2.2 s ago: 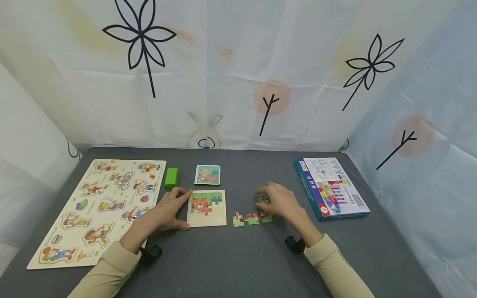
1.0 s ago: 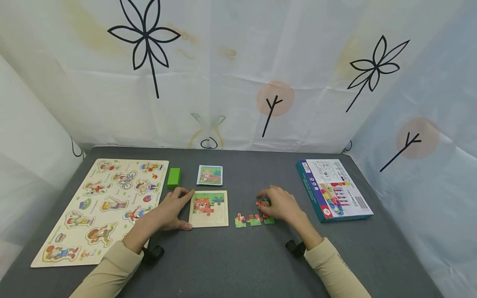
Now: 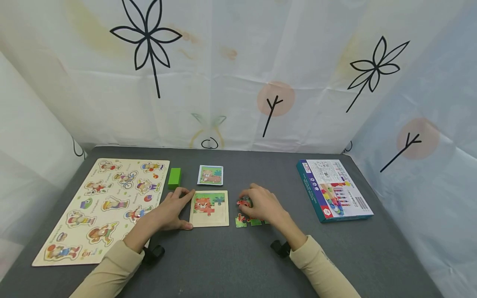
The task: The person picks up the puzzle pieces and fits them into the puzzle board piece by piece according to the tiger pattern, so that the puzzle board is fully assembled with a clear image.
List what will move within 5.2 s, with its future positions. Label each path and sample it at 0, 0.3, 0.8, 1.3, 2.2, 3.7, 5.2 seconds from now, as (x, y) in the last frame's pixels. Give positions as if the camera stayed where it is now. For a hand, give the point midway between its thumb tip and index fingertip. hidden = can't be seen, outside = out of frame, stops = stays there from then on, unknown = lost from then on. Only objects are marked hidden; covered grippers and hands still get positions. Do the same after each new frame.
red and dark green jigsaw piece: (244, 203) (235, 203) (221, 206) stops
right hand: (237, 205) (228, 201) (215, 207) (211, 209) (214, 208) (235, 214) (234, 224)

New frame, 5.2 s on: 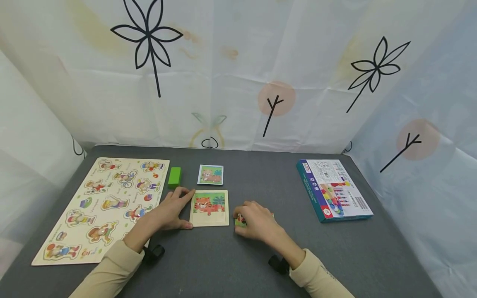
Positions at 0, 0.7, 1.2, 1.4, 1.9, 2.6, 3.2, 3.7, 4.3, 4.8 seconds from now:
light green corner jigsaw piece: (240, 221) (215, 215) (201, 214) (199, 215) stops
right hand: (235, 224) (210, 220) (196, 219) (194, 218) (199, 217) (196, 218) (200, 218) (220, 215) (246, 221) (249, 223)

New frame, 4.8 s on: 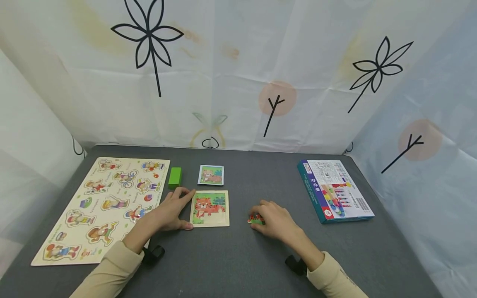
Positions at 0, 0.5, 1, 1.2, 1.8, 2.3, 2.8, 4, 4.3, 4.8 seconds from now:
red and green edge jigsaw piece: (256, 219) (256, 220) (252, 219) (248, 218) (228, 214) (210, 216) stops
right hand: (250, 224) (249, 223) (246, 221) (242, 220) (222, 217) (204, 217) (203, 219) (204, 221) (209, 218) (237, 216)

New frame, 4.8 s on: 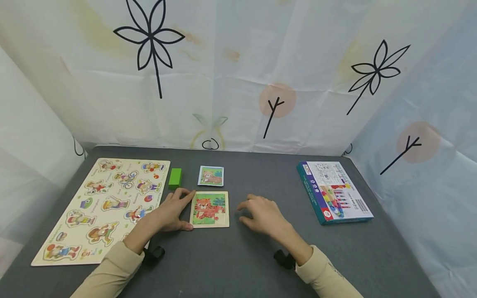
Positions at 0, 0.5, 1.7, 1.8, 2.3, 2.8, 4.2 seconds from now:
red and green corner jigsaw piece: (269, 218) (269, 218) (270, 217) (270, 218) (266, 218) (253, 216) hidden
right hand: (237, 217) (255, 219) (263, 222) (263, 222) (259, 221) (246, 219) unknown

